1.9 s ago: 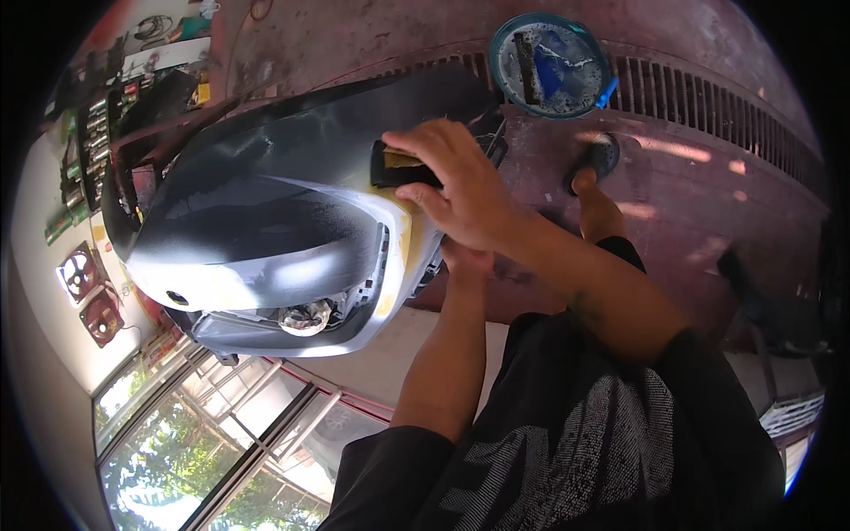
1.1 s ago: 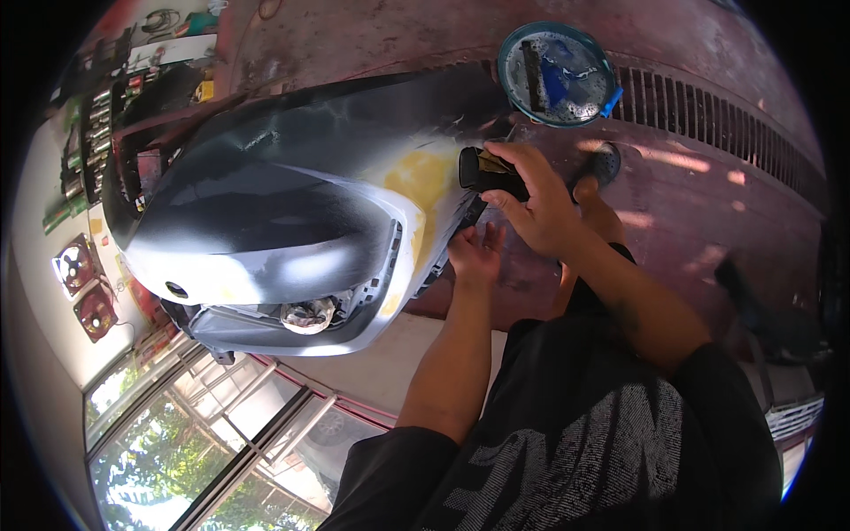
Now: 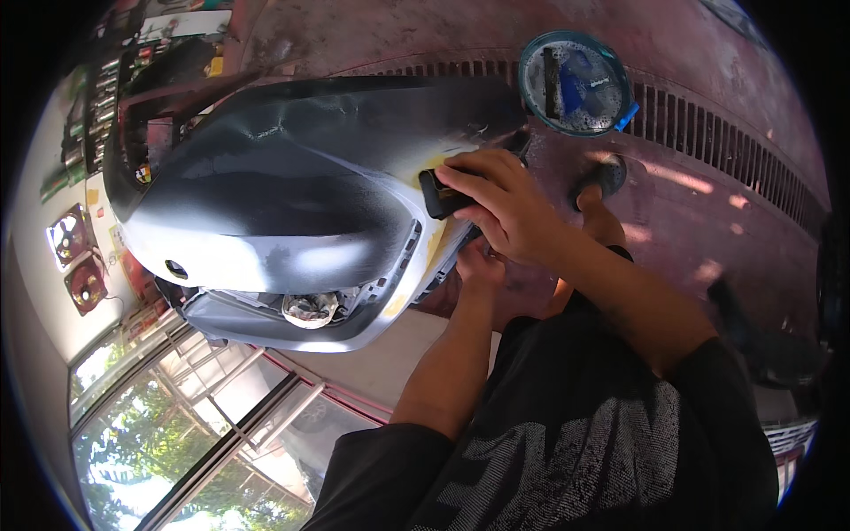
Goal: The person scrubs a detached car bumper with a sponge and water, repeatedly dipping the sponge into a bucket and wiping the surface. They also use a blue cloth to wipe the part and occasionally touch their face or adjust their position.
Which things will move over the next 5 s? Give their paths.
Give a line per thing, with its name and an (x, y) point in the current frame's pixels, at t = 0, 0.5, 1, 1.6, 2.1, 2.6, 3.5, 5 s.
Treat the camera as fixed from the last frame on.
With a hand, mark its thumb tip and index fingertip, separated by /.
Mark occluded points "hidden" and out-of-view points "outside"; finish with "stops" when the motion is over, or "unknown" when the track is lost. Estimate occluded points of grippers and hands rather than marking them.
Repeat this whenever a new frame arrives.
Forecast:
black and yellow sanding sponge block: (448, 191) (410, 157) (445, 184) (511, 189) (723, 317) (704, 303) (724, 298) (541, 68)
left hand: (469, 234)/(474, 221) (467, 227)/(474, 210) (469, 226)/(473, 205) (479, 232)/(477, 222) (522, 241)/(519, 219) (471, 204)/(460, 149) (498, 292)/(479, 262) (573, 70)/(534, 49)
right hand: (448, 210)/(426, 167) (429, 191)/(408, 145) (451, 209)/(428, 164) (531, 205)/(513, 163) (727, 300)/(737, 287) (698, 301)/(710, 288) (718, 291)/(738, 279) (599, 65)/(536, 44)

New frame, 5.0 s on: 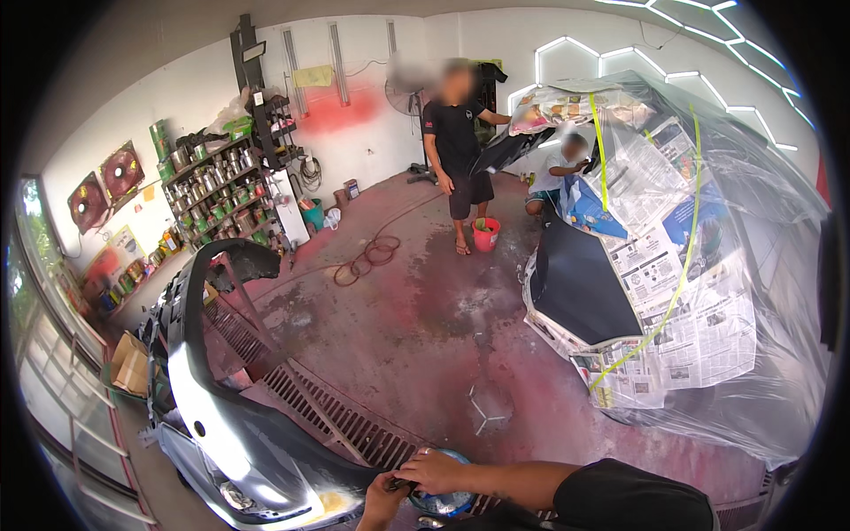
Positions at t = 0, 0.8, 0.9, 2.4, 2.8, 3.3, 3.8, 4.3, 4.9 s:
black and yellow sanding sponge block: (396, 483) (392, 464) (396, 458) (448, 482) (439, 480) (439, 478) (438, 477) (438, 475) (430, 477)
left hand: (410, 488)/(402, 473) (400, 466)/(384, 450) (404, 463)/(387, 449) (458, 488)/(452, 491) (444, 489)/(445, 491) (341, 483)/(312, 496) (373, 495)/(349, 511) (349, 517)/(345, 500) (351, 507)/(348, 498)
right hand: (421, 490)/(397, 476) (402, 468)/(387, 466) (407, 463)/(392, 461) (454, 476)/(440, 479) (451, 472)/(440, 476) (447, 479)/(436, 482) (442, 485)/(430, 482) (446, 478)/(429, 478) (441, 478)/(433, 477)

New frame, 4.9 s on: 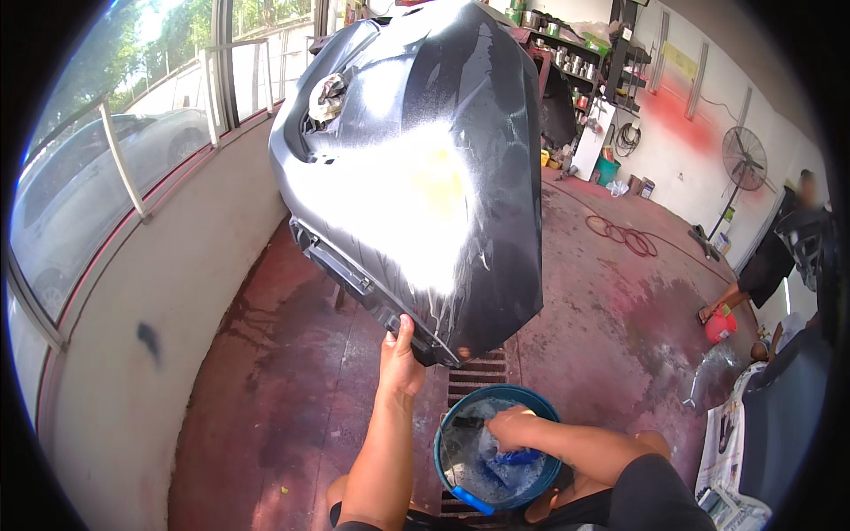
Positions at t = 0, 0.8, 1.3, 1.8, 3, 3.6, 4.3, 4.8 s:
black and yellow sanding sponge block: (494, 430) (519, 181) (465, 158) (492, 191) (478, 193) (477, 207) (488, 129) (506, 123)
right hand: (503, 445)/(496, 433) (531, 203)/(493, 201) (498, 176)/(451, 190) (511, 210)/(469, 212) (509, 201)/(463, 206) (508, 216)/(466, 218) (507, 139)/(476, 101) (501, 156)/(494, 108)

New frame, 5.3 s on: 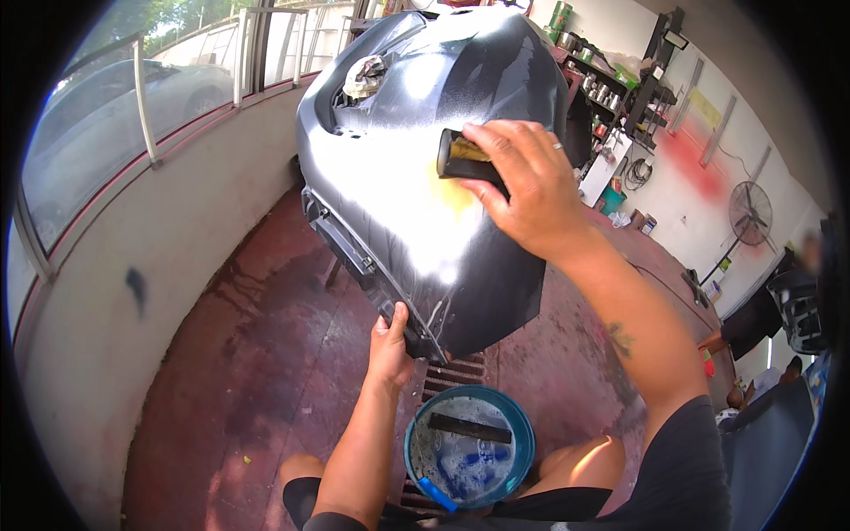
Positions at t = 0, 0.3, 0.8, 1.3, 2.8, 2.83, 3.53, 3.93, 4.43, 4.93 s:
black and yellow sanding sponge block: (467, 155) (438, 221) (418, 225) (414, 205) (422, 235) (424, 235) (452, 443) (487, 433) (488, 441) (484, 443)
left hand: (400, 302)/(406, 302) (399, 302)/(406, 299) (402, 302)/(408, 299) (402, 300)/(408, 298) (401, 301)/(406, 298) (400, 300)/(405, 298) (397, 306)/(397, 307) (442, 457)/(439, 455) (511, 270)/(498, 259) (434, 300)/(433, 221)
right hand: (470, 190)/(468, 135) (453, 238)/(434, 203) (432, 243)/(416, 212) (433, 222)/(416, 184) (435, 231)/(420, 200) (438, 249)/(422, 219) (448, 455)/(453, 440) (486, 450)/(494, 428) (490, 462)/(490, 435) (486, 466)/(475, 430)

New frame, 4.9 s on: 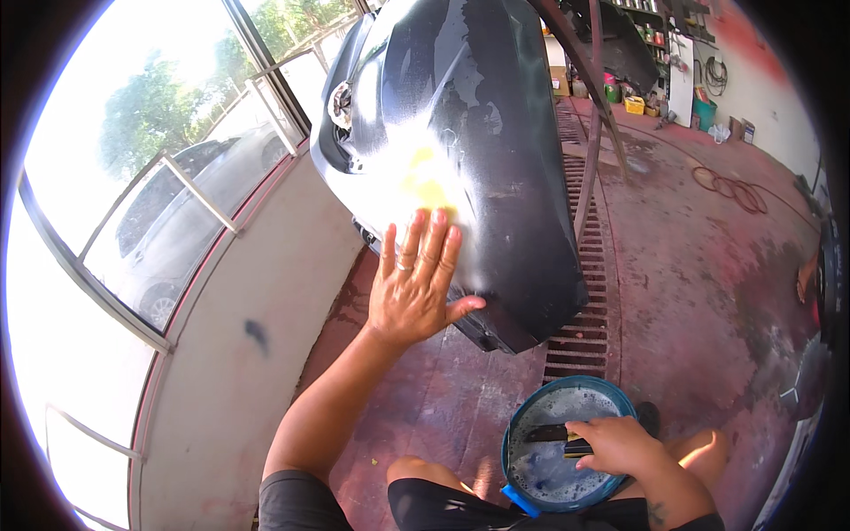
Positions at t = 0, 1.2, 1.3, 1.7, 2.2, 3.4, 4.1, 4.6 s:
black and yellow sanding sponge block: (579, 443) (572, 444) (572, 443) (574, 445) (576, 446) (452, 136) (402, 223) (423, 175)
left hand: (483, 305)/(450, 225) (499, 250)/(461, 149) (507, 244)/(460, 142) (505, 314)/(472, 229) (520, 401)/(513, 349) (452, 293)/(463, 287) (462, 291)/(464, 286) (455, 294)/(458, 289)
right hand: (577, 469)/(572, 427) (571, 467)/(563, 429) (572, 468)/(564, 428) (573, 468)/(567, 427) (570, 465)/(578, 436) (474, 154)/(424, 113) (434, 227)/(383, 209) (452, 186)/(396, 161)

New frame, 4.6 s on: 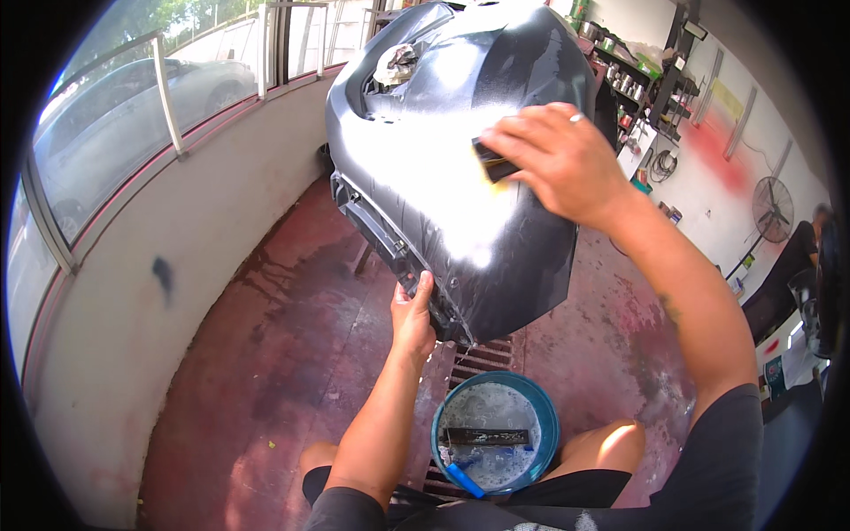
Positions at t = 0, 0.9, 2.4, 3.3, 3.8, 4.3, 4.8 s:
black and yellow sanding sponge block: (499, 157) (453, 177) (503, 131) (525, 433) (528, 436) (515, 440) (512, 447)
left hand: (427, 273)/(423, 271) (437, 273)/(432, 269) (429, 275)/(426, 272) (492, 397)/(483, 400) (506, 416)/(503, 410) (536, 202)/(535, 125) (457, 280)/(466, 197)
right hand: (512, 175)/(488, 136) (471, 196)/(456, 165) (500, 153)/(500, 106) (526, 449)/(520, 413) (531, 451)/(530, 429) (517, 454)/(515, 433) (515, 462)/(513, 440)

